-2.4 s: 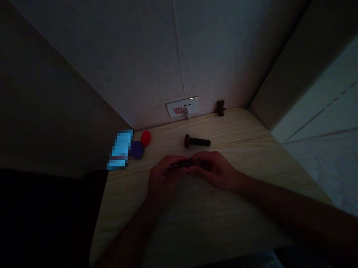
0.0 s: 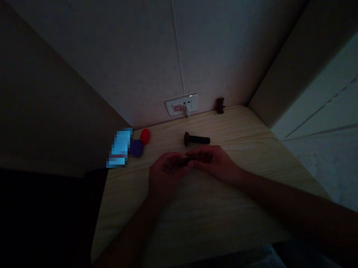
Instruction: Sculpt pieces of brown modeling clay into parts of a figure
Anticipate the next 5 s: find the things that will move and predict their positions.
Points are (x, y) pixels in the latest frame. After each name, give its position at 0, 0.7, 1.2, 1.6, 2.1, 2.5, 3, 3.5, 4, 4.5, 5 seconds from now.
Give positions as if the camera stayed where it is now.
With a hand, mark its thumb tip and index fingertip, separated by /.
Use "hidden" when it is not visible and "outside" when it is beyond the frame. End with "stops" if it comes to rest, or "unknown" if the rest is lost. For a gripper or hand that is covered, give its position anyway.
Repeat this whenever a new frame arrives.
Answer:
flattened lump of brown clay: (185, 160) (187, 158) (186, 159) (188, 163) (191, 164) (191, 164) (187, 160) stops
left hand: (191, 166)/(181, 156) (184, 158)/(182, 151) (189, 164)/(185, 154) (191, 166)/(190, 160) (190, 165)/(192, 162) (189, 163)/(190, 161) (190, 164)/(188, 159) (190, 164)/(186, 161) (186, 163)/(189, 156) (195, 167)/(186, 158) (193, 167)/(187, 158)
right hand: (189, 165)/(185, 155) (195, 162)/(189, 158) (190, 165)/(187, 153) (189, 164)/(191, 163) (190, 162)/(194, 165) (191, 158)/(196, 162) (190, 162)/(191, 157) (190, 159)/(191, 154) (191, 155)/(194, 150) (194, 164)/(188, 156) (189, 164)/(187, 154)

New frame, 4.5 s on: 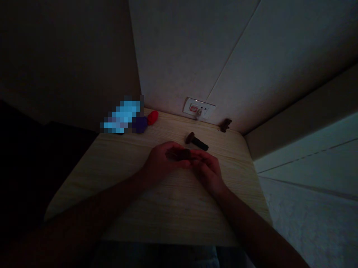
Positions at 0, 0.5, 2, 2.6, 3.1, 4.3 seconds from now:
left hand: (191, 163)/(185, 153) (189, 163)/(186, 153) (187, 157)/(188, 152) (188, 157)/(186, 153) (189, 162)/(188, 153) (188, 160)/(185, 159)
right hand: (193, 160)/(188, 152) (187, 159)/(188, 150) (193, 156)/(194, 151) (194, 157)/(194, 153) (196, 155)/(193, 152) (185, 163)/(189, 155)

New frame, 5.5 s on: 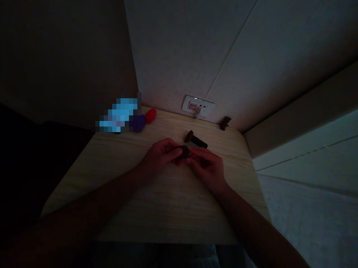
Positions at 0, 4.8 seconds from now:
right hand: (186, 162)/(188, 149) (203, 85)/(215, 18)

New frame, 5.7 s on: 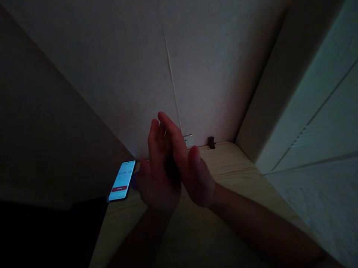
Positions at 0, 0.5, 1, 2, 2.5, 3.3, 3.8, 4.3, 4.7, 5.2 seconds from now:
flattened lump of brown clay: (172, 170) hidden hidden (169, 163) (171, 163) (176, 163) (176, 165) (176, 167) (176, 168) (178, 164)
left hand: (138, 154)/(158, 122) (139, 151)/(167, 126) (135, 162)/(162, 132) (146, 140)/(171, 130) unknown
right hand: (182, 157)/(158, 115) (149, 172)/(153, 120) (144, 180)/(153, 119) (173, 145)/(168, 111) (147, 183)/(139, 137) (177, 131)/(157, 128) (163, 143)/(169, 114) unknown

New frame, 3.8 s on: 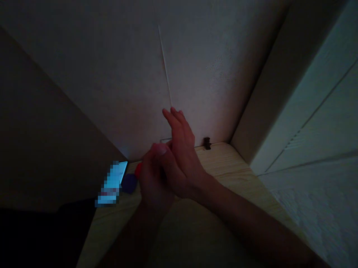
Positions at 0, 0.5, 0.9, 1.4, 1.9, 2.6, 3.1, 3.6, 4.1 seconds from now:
flattened lump of brown clay: (169, 171) (169, 173) (169, 175) (171, 169) (187, 151) (176, 140) (159, 148) (161, 158) (163, 169)

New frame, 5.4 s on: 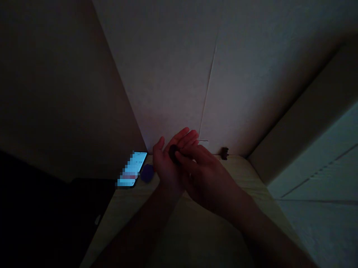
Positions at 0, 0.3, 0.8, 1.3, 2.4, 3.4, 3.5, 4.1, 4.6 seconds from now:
flattened lump of brown clay: (175, 154) (173, 152) hidden hidden (207, 153) (186, 154) (188, 153) (210, 147) (207, 144)
left hand: (164, 134)/(189, 130) (163, 132)/(187, 127) (188, 140)/(214, 141) (184, 144)/(206, 140) (191, 136)/(213, 143) (162, 132)/(185, 123) (166, 132)/(186, 124) (213, 149)/(212, 133) (205, 144)/(201, 140)
right hand: (182, 168)/(173, 157) (181, 171)/(170, 156) (193, 151)/(182, 132) (199, 162)/(181, 127) (207, 133)/(213, 152) (185, 164)/(184, 141) (187, 163)/(187, 140) (204, 155)/(207, 141) (208, 156)/(211, 145)

